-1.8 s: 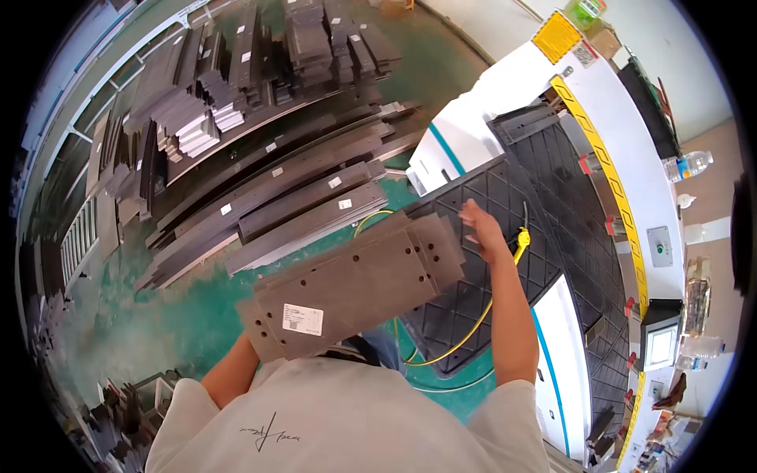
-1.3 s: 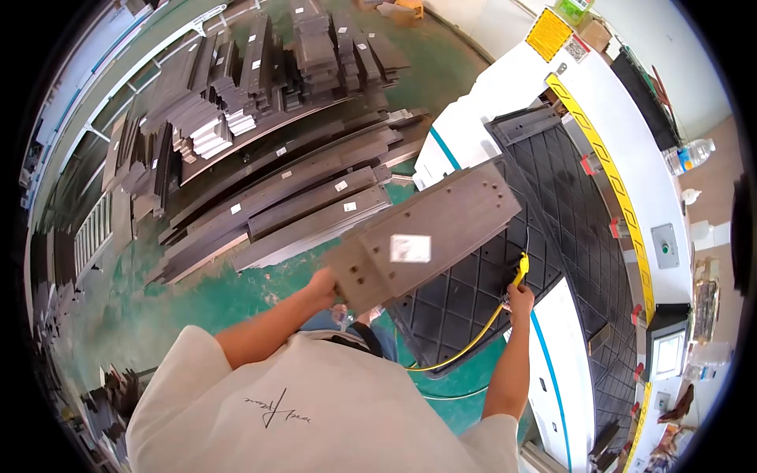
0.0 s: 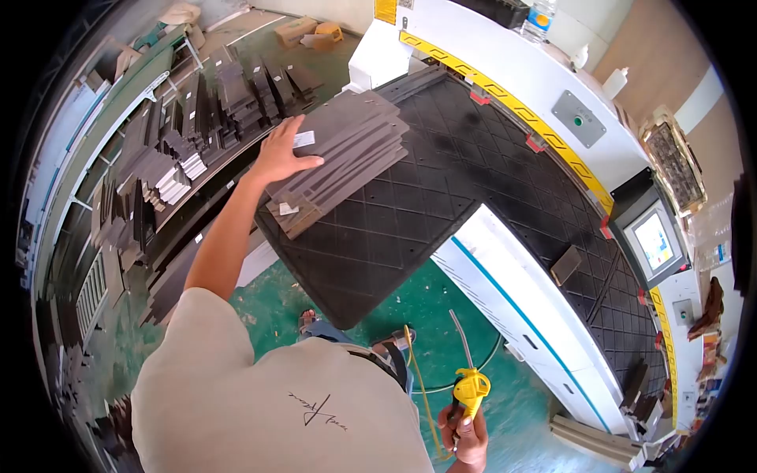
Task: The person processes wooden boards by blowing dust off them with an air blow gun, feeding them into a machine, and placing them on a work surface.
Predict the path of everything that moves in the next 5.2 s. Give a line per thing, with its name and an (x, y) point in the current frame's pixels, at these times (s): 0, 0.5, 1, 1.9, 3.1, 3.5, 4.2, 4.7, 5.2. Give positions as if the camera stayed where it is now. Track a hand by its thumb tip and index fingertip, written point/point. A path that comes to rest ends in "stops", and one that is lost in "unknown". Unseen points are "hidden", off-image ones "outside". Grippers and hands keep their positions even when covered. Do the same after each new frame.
stack of dark wooden boards: (337, 163) (341, 144) stops
yellow air blow gun: (470, 393) (516, 397) (539, 365) (518, 249) (475, 223) (463, 214) (484, 202) (518, 210) (484, 219)
short dark board with label: (331, 128) (360, 138) (465, 195) (473, 174) (478, 176) (476, 174) (474, 180) (464, 160) (466, 162)
left hand: (317, 161)/(301, 115) (342, 175)/(327, 120) (431, 215)/(461, 173) (452, 199)/(458, 170) (460, 202)/(464, 178) (452, 199)/(451, 166) (443, 200)/(450, 168) (434, 146)/(441, 167) (439, 145)/(443, 165)
right hand: (470, 415)/(455, 396) (518, 416)/(501, 402) (530, 381)/(525, 379) (518, 258)/(510, 262) (472, 217)/(460, 226) (456, 211)/(448, 224) (480, 199)/(476, 213) (512, 205)/(502, 215) (484, 210)/(473, 217)

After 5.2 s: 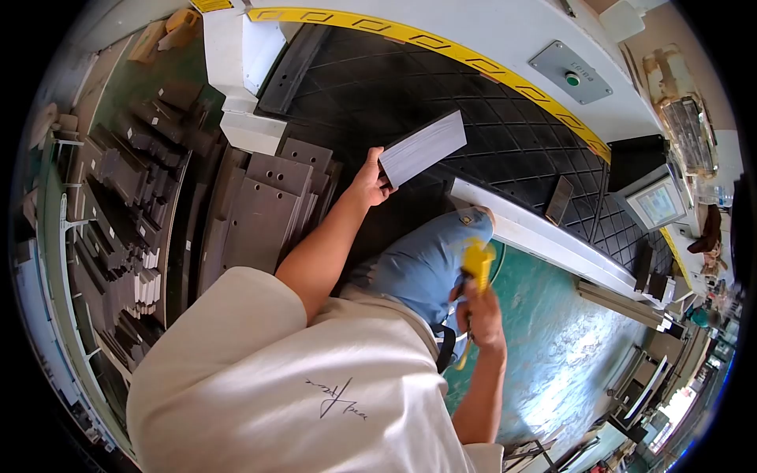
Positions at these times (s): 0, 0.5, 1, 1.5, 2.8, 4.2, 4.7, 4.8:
yellow air blow gun: (478, 263) (444, 260) (388, 234) stops
short dark board with label: (422, 149) (437, 154) (470, 148) (477, 125) hidden (483, 133) (474, 141) (473, 146)
left hand: (381, 146)/(394, 160) (402, 155)/(399, 152) (416, 183)/(418, 144) (429, 181)/(421, 146) (594, 55)/(613, 72) (433, 178)/(424, 143) (427, 180)/(422, 143) (426, 183)/(421, 143)
right hand: (479, 275)/(466, 273) (433, 282)/(429, 282) (471, 237)/(476, 224) (548, 203)/(574, 203) (555, 195)/(568, 196) (548, 199)/(559, 198) (564, 223)/(563, 212) (550, 266)/(548, 247)

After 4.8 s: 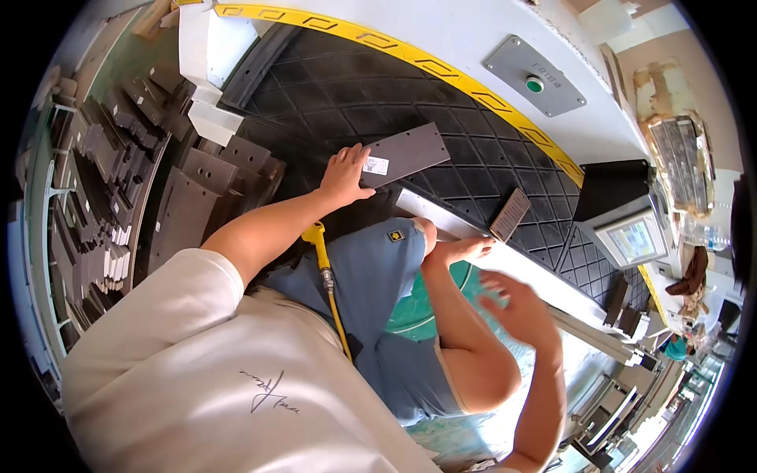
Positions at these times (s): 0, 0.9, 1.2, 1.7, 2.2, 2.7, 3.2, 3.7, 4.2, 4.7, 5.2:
yellow air blow gun: (317, 241) (323, 260) (364, 215) (367, 258) (424, 251) (413, 275) (409, 285) (391, 287) (467, 270) (443, 281) (414, 294)
short dark board with label: (403, 155) (390, 163) (390, 163) (396, 167) (389, 182) (395, 185) (383, 169) (384, 168) (382, 169) (381, 168) (396, 183)
left hand: (369, 191)/(367, 149) (354, 185)/(359, 135) (340, 117)/(323, 106) (360, 203)/(355, 157) (350, 218)/(346, 176) (358, 217)/(360, 171) (335, 164)/(359, 195) (336, 161)/(351, 187) (335, 161)/(344, 186) (337, 163)/(345, 186) (356, 199)/(355, 177)
right hand: (482, 300)/(484, 277) (322, 298)/(321, 279) (344, 249)/(344, 238) (360, 269)/(357, 265) (415, 261)/(418, 254) (403, 292)/(400, 285) (408, 299)/(406, 289) (408, 293)/(404, 292) (457, 282)/(450, 275) (431, 294)/(427, 282) (411, 308)/(408, 302)

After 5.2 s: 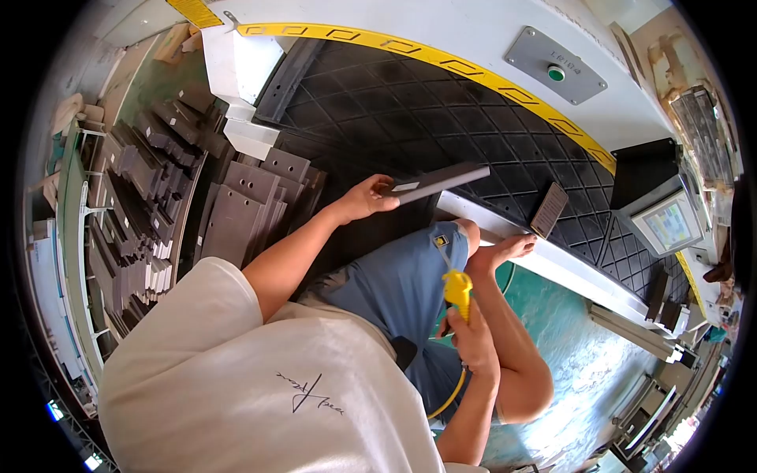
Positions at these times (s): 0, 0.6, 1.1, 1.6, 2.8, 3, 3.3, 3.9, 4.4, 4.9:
yellow air blow gun: (458, 292) (436, 265) (378, 237) (378, 237) (378, 237) (378, 237) (376, 234) (407, 259) (464, 218) (445, 215)
short dark board with label: (434, 182) (427, 182) (424, 143) (491, 180) (591, 239) (584, 240) stops
short dark board with label: hidden hidden hidden (232, 274) (389, 160) (390, 138) (398, 148) (398, 158) (402, 178) (405, 177)
left hand: (397, 201)/(394, 181) (387, 211)/(390, 167) (414, 180)/(395, 139) (270, 198)/(260, 161) (404, 165)/(383, 126) (410, 153)/(402, 114) (399, 176)/(394, 131) (375, 198)/(363, 155) (369, 215)/(363, 170) (369, 216)/(360, 171)
right hand: (455, 306)/(452, 301) (431, 284)/(429, 278) (422, 189)/(409, 183) (464, 228)/(469, 215) (583, 275)/(578, 268) (545, 247)/(544, 242) (375, 253)/(393, 236) (409, 269)/(401, 266) (458, 227)/(465, 220) (440, 221)/(453, 209)

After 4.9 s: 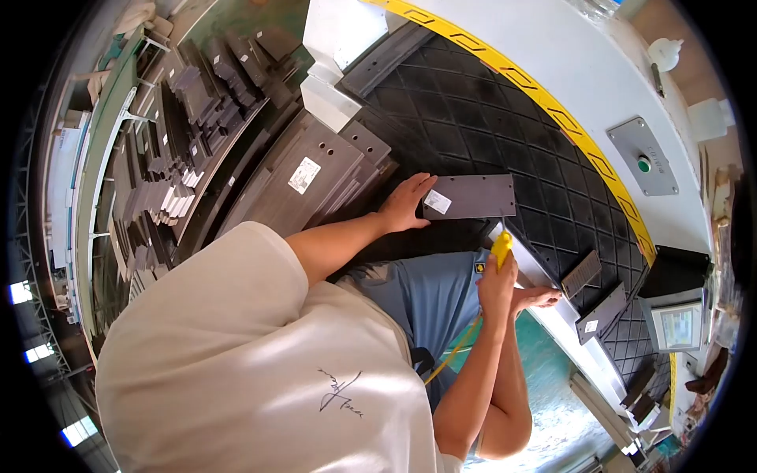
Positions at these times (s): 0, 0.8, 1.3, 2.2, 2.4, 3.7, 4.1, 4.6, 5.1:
yellow air blow gun: (502, 248) (487, 241) (464, 243) (532, 268) (508, 250) (492, 250) (491, 250) (514, 297) (430, 285)
short dark board with label: (470, 196) (469, 197) (470, 198) (460, 176) (468, 176) (602, 317) stops
long dark board with label: (297, 184) (297, 184) (297, 184) (297, 184) (297, 184) (327, 200) (456, 188) (475, 179) (474, 183)
left hand: (426, 222)/(435, 176) (427, 223)/(434, 176) (427, 223)/(435, 178) (418, 167)/(434, 199) (434, 172)/(446, 199) (321, 239)/(321, 183) (476, 204)/(473, 153) (482, 193)/(479, 159) (410, 190)/(410, 184)
right hand: (495, 253)/(508, 245) (479, 246)/(496, 240) (456, 259)/(466, 252) (522, 277)/(528, 270) (501, 254)/(499, 249) (573, 323)/(574, 321) (471, 270)/(487, 260) (483, 325)/(494, 305) (427, 303)/(430, 285)

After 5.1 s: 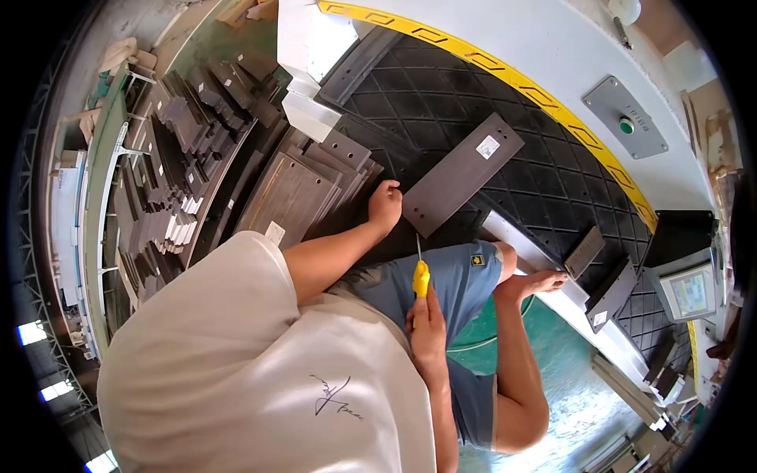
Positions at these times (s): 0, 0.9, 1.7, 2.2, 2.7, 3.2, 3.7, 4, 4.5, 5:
yellow air blow gun: (421, 280) (436, 269) (434, 269) (446, 262) (439, 271) (497, 208) (494, 193) (495, 258) (510, 296) (492, 335)
long dark board with label: (461, 175) (463, 175) (462, 175) (465, 174) (467, 174) (454, 177) (447, 184) (447, 174) (428, 187) (432, 190)
left hand: (397, 191)/(397, 185) (425, 176)/(415, 177) (424, 186)/(418, 177) (436, 185)/(425, 172) (436, 185)/(424, 169) (445, 218)/(433, 175) (430, 232)/(425, 185) (432, 180)/(440, 185) (397, 182)/(429, 199) (405, 185)/(436, 200)
right hand: (421, 299)/(423, 281) (434, 289)/(441, 272) (432, 288)/(438, 271) (442, 281)/(451, 265) (439, 290)/(444, 275) (487, 222)/(486, 213) (495, 205)/(491, 197) (501, 283)/(489, 273) (534, 300)/(520, 308) (469, 359)/(479, 340)

